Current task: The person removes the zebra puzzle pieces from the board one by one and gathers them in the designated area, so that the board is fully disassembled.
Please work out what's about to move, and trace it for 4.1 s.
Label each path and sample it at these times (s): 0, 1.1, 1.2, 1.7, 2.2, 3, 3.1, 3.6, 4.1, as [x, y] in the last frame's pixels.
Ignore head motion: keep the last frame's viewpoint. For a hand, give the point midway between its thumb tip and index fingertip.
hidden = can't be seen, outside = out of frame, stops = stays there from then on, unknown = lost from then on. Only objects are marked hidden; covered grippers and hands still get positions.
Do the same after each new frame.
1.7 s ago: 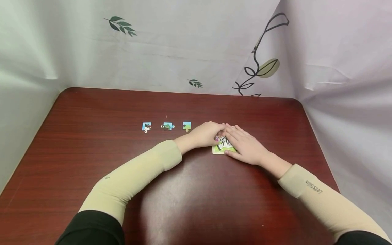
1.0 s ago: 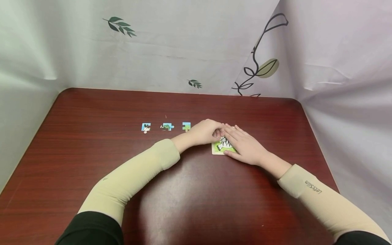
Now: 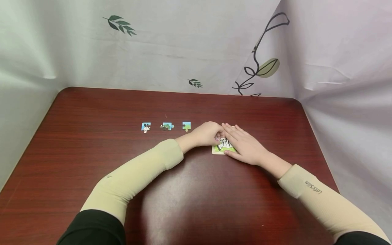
pink and white zebra muzzle puzzle piece: [219, 139] [218, 139] [218, 139] [214, 137] [194, 138] [151, 143] [149, 144] [145, 145] [145, 143]
left hand: [218, 142] [219, 138] [220, 137] [214, 134] [192, 135] [148, 141] [145, 142] [141, 143] [140, 141]

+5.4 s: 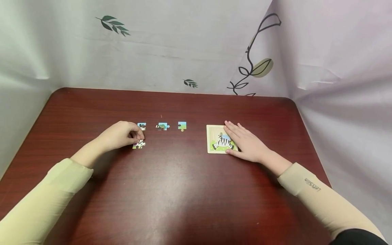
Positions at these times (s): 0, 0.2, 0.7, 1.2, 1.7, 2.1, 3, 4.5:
left hand: [134, 141] [137, 138] [167, 132] [192, 128] [210, 130] [217, 134] [221, 139] [220, 138]

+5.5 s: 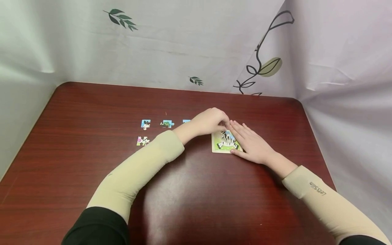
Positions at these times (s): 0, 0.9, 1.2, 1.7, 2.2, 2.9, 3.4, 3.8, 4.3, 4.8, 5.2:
striped zebra body puzzle piece: [226, 135] [179, 130] [169, 136] [166, 142] stops
left hand: [225, 129] [176, 124] [166, 129] [164, 134] [164, 133] [177, 130] [197, 130] [210, 132] [224, 133] [228, 136] [231, 139]

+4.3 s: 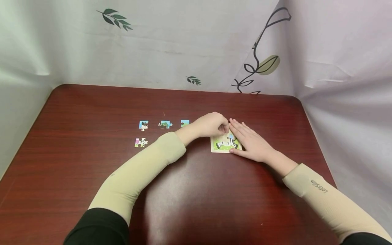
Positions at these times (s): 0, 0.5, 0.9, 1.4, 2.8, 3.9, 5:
left hand: [223, 132] [227, 135] [230, 138] [230, 139] [230, 139] [232, 139] [233, 142]

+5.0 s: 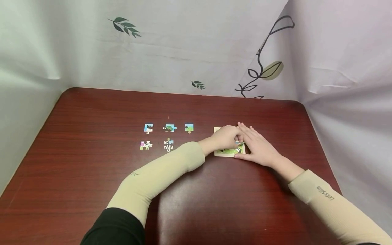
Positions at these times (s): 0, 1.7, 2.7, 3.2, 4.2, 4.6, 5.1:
zebra tail puzzle piece: [238, 142] [198, 139] [188, 145] stops
left hand: [236, 146] [197, 138] [185, 144] [191, 141] [221, 149] stops

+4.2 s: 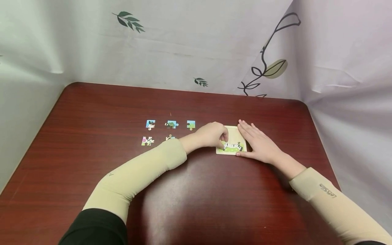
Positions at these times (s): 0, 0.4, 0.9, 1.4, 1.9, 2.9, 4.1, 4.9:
green zebra hoof corner puzzle piece: [223, 148] [223, 147] [223, 147] [223, 147] [223, 146] [223, 145] [164, 155] [145, 160]
left hand: [223, 146] [223, 148] [222, 148] [223, 147] [223, 147] [223, 141] [162, 152] [144, 158]

